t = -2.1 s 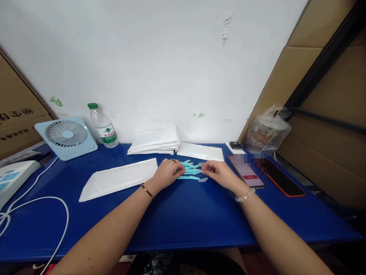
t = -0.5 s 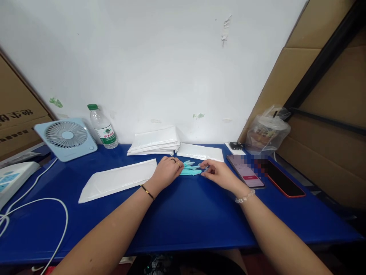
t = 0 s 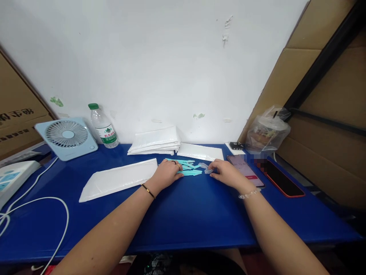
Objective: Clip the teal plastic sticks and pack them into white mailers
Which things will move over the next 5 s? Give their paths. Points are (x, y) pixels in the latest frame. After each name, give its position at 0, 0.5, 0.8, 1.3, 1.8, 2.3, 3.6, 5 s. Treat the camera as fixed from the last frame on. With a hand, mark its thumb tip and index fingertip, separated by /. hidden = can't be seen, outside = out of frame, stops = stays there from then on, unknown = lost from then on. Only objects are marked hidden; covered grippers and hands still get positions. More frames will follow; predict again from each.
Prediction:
left hand: (183, 175)/(181, 173) (182, 172)/(180, 176) (182, 171)/(180, 175) (181, 166)/(180, 169) (183, 174)/(181, 169) (180, 172)/(178, 175) (179, 173)/(179, 171) (179, 170)/(178, 173)
right hand: (212, 173)/(209, 172) (211, 170)/(208, 171) (210, 170)/(205, 170) (208, 166)/(205, 166) (209, 167)/(208, 170) (208, 168)/(205, 171) (209, 167)/(207, 169) (207, 170)/(203, 172)

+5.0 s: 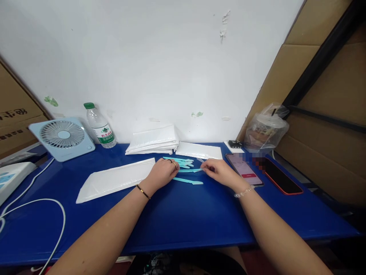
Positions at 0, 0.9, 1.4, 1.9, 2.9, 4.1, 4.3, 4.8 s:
white padded mailer: (116, 180) (116, 180) (116, 180) (116, 180) (116, 180) (127, 169) (148, 186) (172, 206)
bunch of teal plastic sticks: (186, 169) (186, 171) (186, 171) (193, 177) (198, 190) (241, 196) (247, 225) outside
left hand: (177, 170)/(176, 173) (177, 172)/(177, 173) (183, 178)/(180, 157) (186, 182)/(187, 177) (214, 188)/(208, 191) (128, 149)/(140, 148) (134, 153)/(156, 156) (166, 176)/(177, 176)
right hand: (206, 170)/(202, 171) (206, 170)/(204, 170) (199, 181)/(194, 166) (198, 184)/(195, 175) (193, 180)/(182, 173) (225, 185)/(219, 193) (220, 211)/(214, 209) outside

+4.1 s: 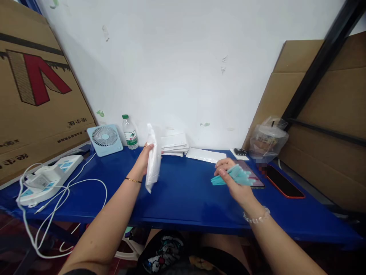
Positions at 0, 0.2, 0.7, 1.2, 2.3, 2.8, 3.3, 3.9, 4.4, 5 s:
white padded mailer: (153, 158) (167, 169) (182, 184) (185, 173) (166, 157) (166, 131) (168, 135) stops
white padded mailer: (206, 156) (206, 156) (206, 156) (206, 156) (206, 156) (206, 156) (200, 154) (190, 164) (190, 152) (196, 145)
bunch of teal plastic sticks: (232, 177) (232, 189) (215, 236) (191, 169) hidden hidden hidden hidden hidden hidden
left hand: (154, 146)/(160, 147) (158, 148)/(172, 152) (179, 167)/(187, 168) (185, 163)/(190, 158) (150, 159)/(157, 160) (152, 139)/(147, 135) (157, 146)/(150, 143) (187, 158)/(184, 158) (177, 141)/(170, 136) (195, 133)/(183, 121)
right hand: (220, 169)/(217, 177) (214, 181)/(212, 182) (191, 239)/(195, 230) (191, 178)/(186, 168) (192, 163)/(193, 166) (185, 133)/(187, 132) (211, 165)/(210, 154) (215, 175)/(204, 169) (211, 161)/(201, 160) (203, 162)/(204, 166)

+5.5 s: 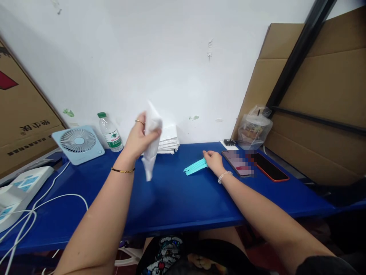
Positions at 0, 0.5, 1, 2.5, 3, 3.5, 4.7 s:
white padded mailer: (152, 141) (143, 176) stops
bunch of teal plastic sticks: (196, 167) (191, 175) (198, 171) (196, 175) stops
left hand: (155, 123)/(146, 107) (176, 177)/(173, 159) (205, 182)/(197, 166) (186, 170)/(184, 170) (189, 173)/(186, 171) (183, 168)/(181, 167) (187, 167)/(188, 161)
right hand: (204, 151)/(208, 158) (196, 161)/(199, 165) (202, 175)/(201, 163) (207, 167)/(209, 166) (203, 170)/(205, 170) (209, 164)/(211, 163) (203, 173)/(205, 172)

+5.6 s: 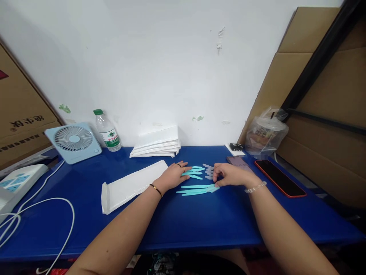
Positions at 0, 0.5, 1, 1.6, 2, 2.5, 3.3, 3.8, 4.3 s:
bunch of teal plastic sticks: (195, 180) (196, 179) (194, 178) (195, 176) (196, 177) (197, 174) (191, 172) (191, 172) (194, 177)
left hand: (190, 177)/(193, 168) (189, 172)/(188, 175) (189, 179)/(190, 169) (189, 172)/(189, 168) (194, 176)/(194, 167) (191, 172)/(190, 179) (184, 161)/(185, 167) (185, 160)/(185, 167) (187, 188)/(186, 189)
right hand: (216, 186)/(215, 183) (212, 175)/(213, 176) (211, 193)/(212, 190) (212, 174)/(215, 172) (214, 189)/(215, 186) (213, 172)/(213, 172) (211, 155)/(209, 157) (211, 156)/(209, 156) (208, 179)/(208, 176)

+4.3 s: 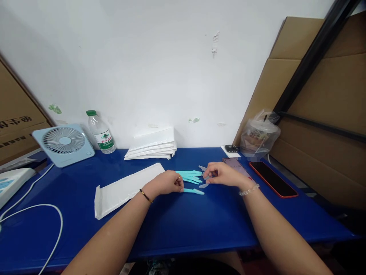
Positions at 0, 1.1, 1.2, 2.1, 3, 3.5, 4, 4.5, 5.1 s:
left hand: (184, 191)/(182, 192) (182, 179)/(180, 177) (182, 180)/(180, 178) (187, 190)/(184, 187) (180, 172)/(179, 171) (183, 175)/(181, 174) (179, 175)/(180, 173) (178, 173)/(178, 174) (178, 173)/(178, 173)
right hand: (205, 182)/(204, 179) (206, 177)/(206, 179) (205, 177)/(205, 179) (207, 178)/(207, 178) (207, 159)/(211, 163) (199, 166)/(202, 170) (209, 181)/(208, 178) (211, 182)/(208, 178) (207, 173)/(206, 174)

